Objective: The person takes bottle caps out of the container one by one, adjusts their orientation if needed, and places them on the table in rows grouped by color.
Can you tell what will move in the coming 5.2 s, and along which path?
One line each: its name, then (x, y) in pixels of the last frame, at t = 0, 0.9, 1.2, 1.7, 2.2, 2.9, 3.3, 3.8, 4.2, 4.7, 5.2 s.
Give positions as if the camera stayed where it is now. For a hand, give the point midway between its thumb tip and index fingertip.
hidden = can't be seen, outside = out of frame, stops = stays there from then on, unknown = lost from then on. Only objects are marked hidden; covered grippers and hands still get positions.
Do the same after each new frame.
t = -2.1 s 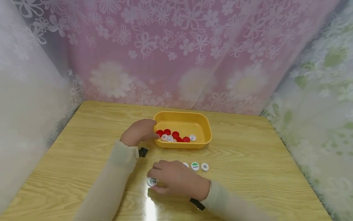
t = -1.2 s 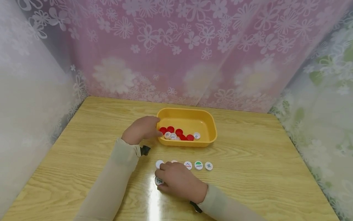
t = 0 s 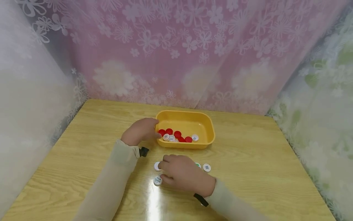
white bottle cap with QR code: (195, 138) (195, 138) (195, 137) hidden hidden hidden hidden hidden (193, 124) (172, 166) (171, 180)
right hand: (165, 172) (200, 138) (200, 140) (197, 139) (196, 139) (196, 139) (196, 139) (196, 138) (195, 128) (175, 166) (174, 181)

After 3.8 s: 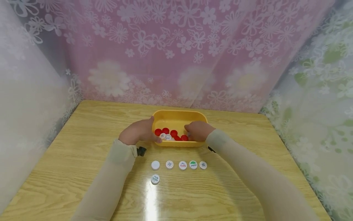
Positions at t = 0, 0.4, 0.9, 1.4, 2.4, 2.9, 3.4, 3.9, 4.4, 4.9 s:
white bottle cap with QR code: hidden (189, 123) (169, 164) (168, 178) stops
white bottle cap with QR code: (163, 136) (163, 136) (163, 136) (163, 136) (163, 136) (163, 136) (163, 136) (164, 136) (165, 133) (175, 151)
right hand: (192, 137) (190, 126) (172, 164) (170, 179) (174, 180) (172, 164) (169, 136) (167, 138) (169, 136) (181, 153)

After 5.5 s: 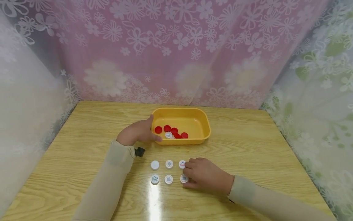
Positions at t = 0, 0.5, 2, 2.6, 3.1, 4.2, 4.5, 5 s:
white bottle cap with gray print: (168, 134) (168, 134) (168, 134) (168, 134) (169, 136) (179, 132) (184, 125) (181, 128)
left hand: (162, 126) (162, 127) (155, 120) stops
right hand: (190, 182) (188, 177) (189, 129) (177, 131) (172, 137) (181, 135) (185, 128) (187, 129)

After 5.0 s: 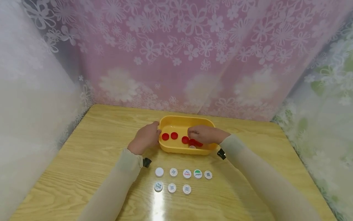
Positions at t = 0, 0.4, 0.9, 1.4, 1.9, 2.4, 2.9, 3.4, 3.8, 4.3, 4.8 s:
white bottle cap with gray print: (185, 138) (181, 141) (181, 141) (186, 139) (190, 138) (192, 134) (193, 132) (200, 160) (204, 189) (199, 187) (198, 187)
right hand: (194, 137) (197, 131) (182, 147) (179, 146) (193, 141) (193, 137) (194, 135) (201, 162) (206, 189) (202, 189) (199, 165)

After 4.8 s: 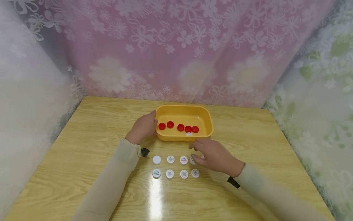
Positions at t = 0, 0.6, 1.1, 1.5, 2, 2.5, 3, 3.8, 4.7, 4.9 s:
white bottle cap with teal lettering: (189, 134) (189, 134) (189, 134) hidden hidden hidden hidden (198, 129) (207, 173) (206, 174)
left hand: (161, 116) (160, 116) (161, 117) (160, 117) (159, 118) (159, 117) (160, 116) (163, 122) (164, 125) unknown
right hand: (195, 152) (192, 126) (190, 136) (193, 134) (191, 134) (189, 132) (188, 132) (200, 133) (209, 173) (208, 174)

